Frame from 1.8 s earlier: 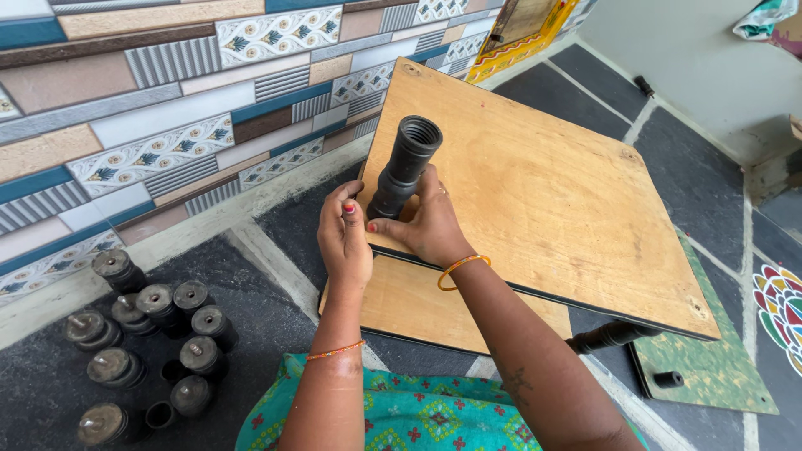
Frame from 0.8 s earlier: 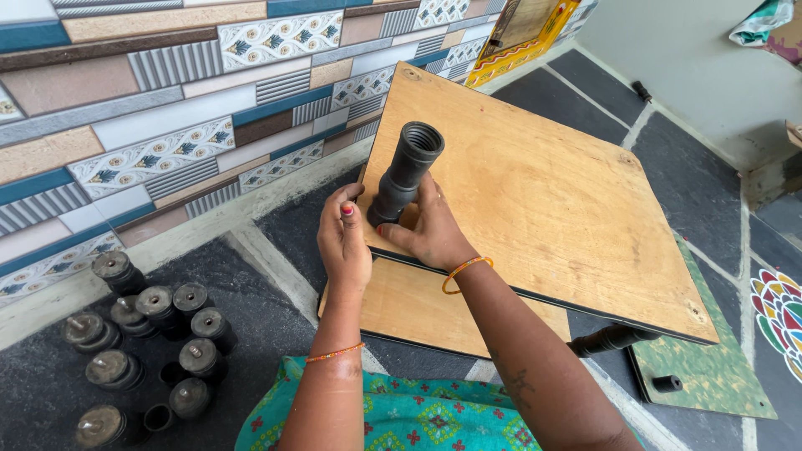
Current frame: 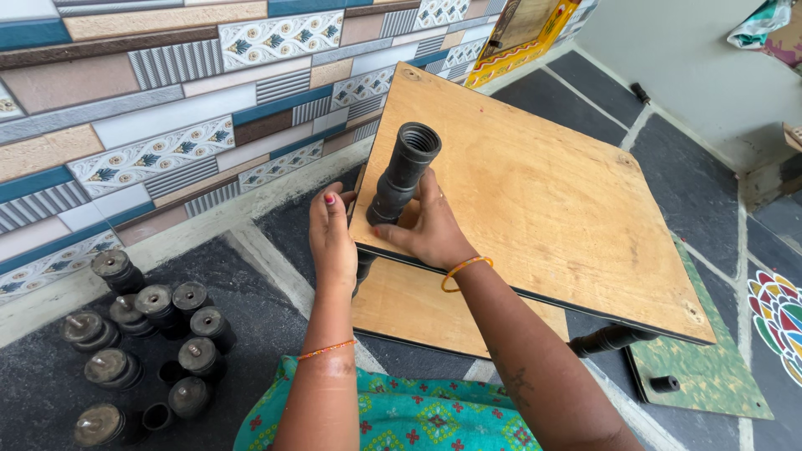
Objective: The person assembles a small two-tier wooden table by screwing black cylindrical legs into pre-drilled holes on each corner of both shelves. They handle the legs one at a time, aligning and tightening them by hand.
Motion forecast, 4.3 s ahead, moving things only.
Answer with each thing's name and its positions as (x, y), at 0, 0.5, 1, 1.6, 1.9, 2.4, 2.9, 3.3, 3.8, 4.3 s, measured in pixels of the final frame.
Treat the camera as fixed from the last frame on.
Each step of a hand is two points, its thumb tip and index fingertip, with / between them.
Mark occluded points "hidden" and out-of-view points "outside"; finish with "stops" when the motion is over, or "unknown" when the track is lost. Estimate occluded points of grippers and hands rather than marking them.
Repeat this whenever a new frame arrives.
two-tier wooden table: (524, 213) (523, 215) (526, 217) (526, 216) (526, 214) (526, 215) (525, 224) (504, 228) stops
black turned table leg: (402, 174) (399, 175) (402, 176) (402, 175) (404, 173) (404, 174) (402, 181) (396, 187) stops
left hand: (330, 196)/(338, 184) (337, 196)/(349, 189) (348, 198)/(356, 189) (356, 201)/(354, 198) (355, 199)/(350, 193) (352, 198)/(351, 189) (361, 204)/(357, 190) (365, 210)/(358, 191) (364, 210)/(355, 195) (383, 264)/(380, 213)
right hand: (375, 231)/(403, 169) (375, 233)/(401, 169) (376, 233)/(402, 170) (373, 233)/(404, 171) (372, 232)/(407, 166) (371, 231)/(411, 167) (430, 174)/(452, 116) (390, 165)/(401, 138) (391, 138)/(415, 152) (377, 158)/(383, 149)

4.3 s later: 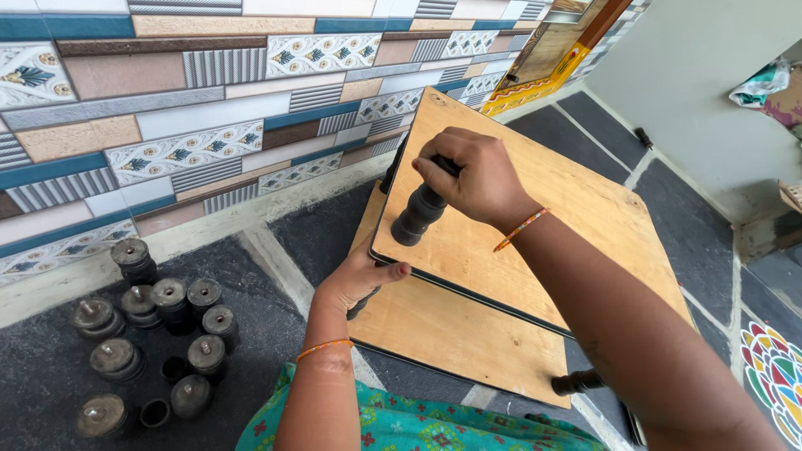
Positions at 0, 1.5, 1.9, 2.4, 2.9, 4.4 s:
two-tier wooden table: (526, 244) (538, 225) (532, 231) (509, 235) (511, 235) (534, 224)
black turned table leg: (429, 200) (560, 123) (458, 160) (418, 179) (422, 181) (433, 168)
left hand: (407, 268)/(402, 222) (510, 255)/(491, 221) (420, 230)/(422, 228) (378, 240)/(391, 233) (378, 223)/(390, 242) (406, 213)/(404, 208)
right hand: (419, 166)/(424, 159) (568, 47)/(572, 48) (461, 102)/(469, 100) (413, 148)/(422, 130) (417, 150)/(439, 141) (422, 157)/(423, 123)

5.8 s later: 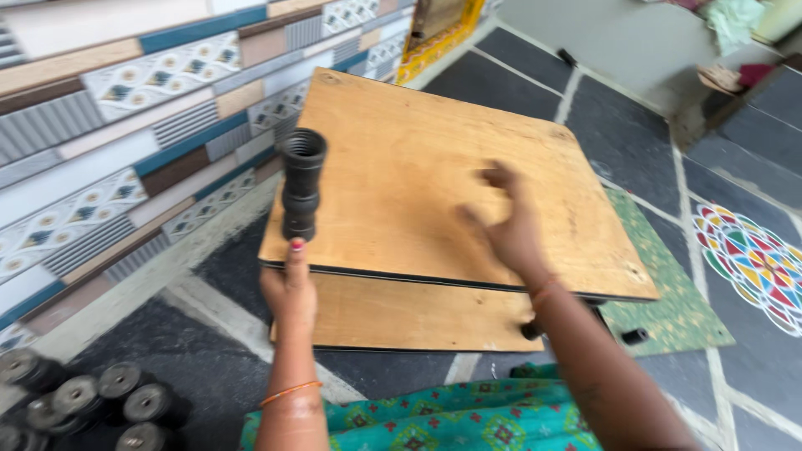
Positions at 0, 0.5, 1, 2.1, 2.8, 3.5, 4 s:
two-tier wooden table: (445, 200) (441, 198) (442, 195) (456, 185) (427, 191) (437, 193) (437, 196)
black turned table leg: (128, 382) (128, 382) (128, 382) (128, 382) (128, 382) (146, 371) (158, 364)
left hand: (298, 240)/(290, 224) (298, 251)/(291, 236) (324, 265)/(303, 236) (284, 197)/(274, 217) (179, 299)/(139, 277) (182, 378)/(156, 350) (176, 352)/(145, 337)
right hand: (464, 209)/(495, 164) (610, 236)/(620, 253) (609, 238)/(614, 266) (601, 247)/(602, 271) (580, 240)/(588, 258) (596, 246)/(604, 267) (589, 243)/(597, 263)

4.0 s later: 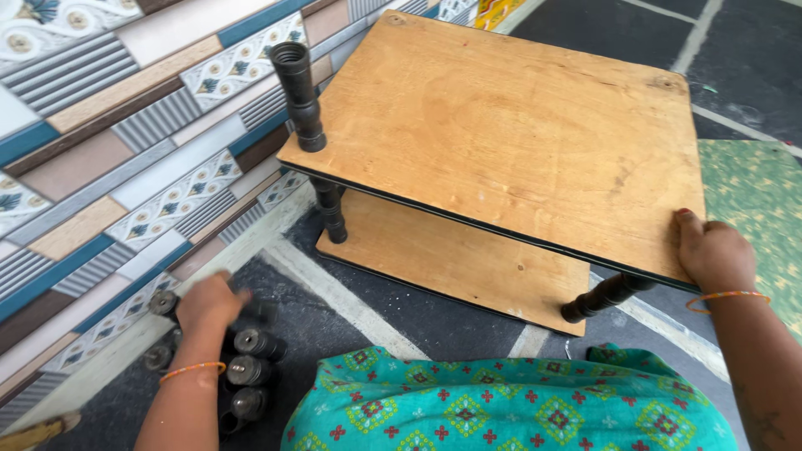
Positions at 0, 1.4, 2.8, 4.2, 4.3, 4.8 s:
two-tier wooden table: (495, 157) (503, 152) (521, 136) (515, 139) (517, 142) (539, 141)
black turned table leg: (244, 301) (304, 278) stops
black turned table leg: hidden hidden (659, 251) (652, 193) (650, 193) (691, 195)
left hand: (248, 292)/(228, 278) (245, 349)/(226, 318) (565, 254)/(565, 245) (589, 196)/(577, 195) (588, 196)/(576, 196) (628, 198)/(631, 193)
right hand: (684, 210)/(697, 236) (681, 208)/(679, 232) (740, 197)/(722, 206) (706, 220)/(671, 216) (709, 225)/(672, 219) (695, 230)/(668, 224)

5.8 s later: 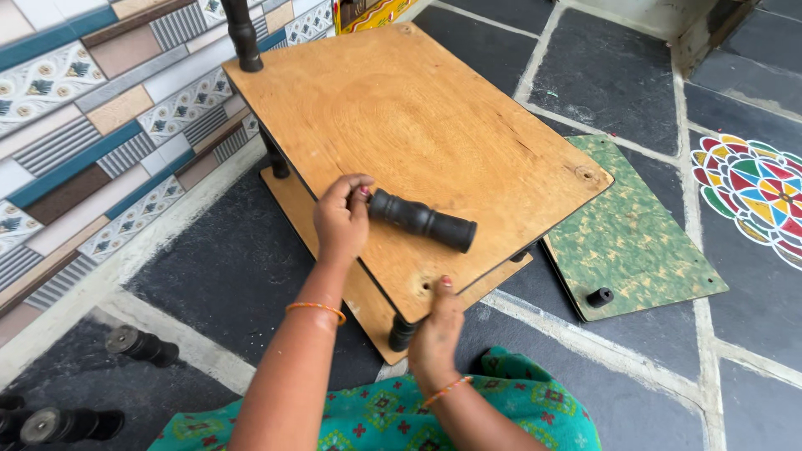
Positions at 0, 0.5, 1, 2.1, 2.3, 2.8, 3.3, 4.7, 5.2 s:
two-tier wooden table: (407, 157) (410, 155) (410, 160) (406, 166) (404, 166) (406, 173) (413, 182) (407, 182) (391, 176)
black turned table leg: (422, 220) (394, 217) (398, 230) (430, 223) (434, 234) (476, 267) (503, 296) (434, 230) (443, 240)
left hand: (361, 187)/(368, 181) (340, 180)/(347, 177) (339, 198)/(345, 187) (402, 293)/(386, 275) (399, 288)/(387, 272) (399, 285)/(388, 272) (401, 296)/(391, 284) (391, 304)/(394, 278) (389, 304)/(400, 298)
right hand: (445, 282)/(428, 285) (467, 277)/(478, 265) (417, 258)/(433, 217) (434, 239)/(471, 230) (448, 239)/(479, 226) (503, 256)/(511, 248) (561, 277)/(546, 287) (442, 233)/(484, 213) (468, 225)/(490, 218)

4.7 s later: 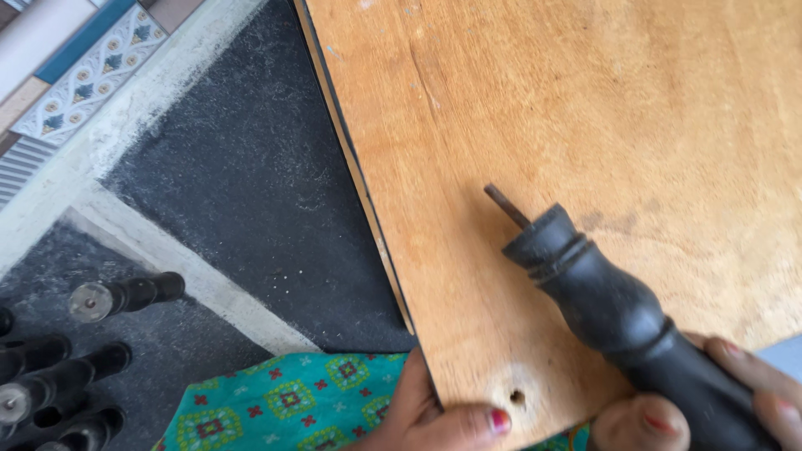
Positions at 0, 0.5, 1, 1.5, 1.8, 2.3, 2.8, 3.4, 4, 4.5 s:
two-tier wooden table: (564, 150) (558, 156) (500, 161) (463, 182) (466, 199) (487, 181) (485, 175) (465, 210) (469, 206) (465, 202)
black turned table leg: (627, 326) outside outside outside outside outside outside outside outside outside
left hand: (488, 423)/(484, 327) (473, 390)/(490, 372) (481, 382)/(497, 371) (476, 386)/(492, 382) (479, 396)/(495, 390) (468, 387)/(494, 380) (450, 366)/(485, 368) (462, 393)/(503, 383) (466, 410)/(504, 378) (479, 410)/(502, 371)
right hand: (670, 376)/(799, 361) outside unknown

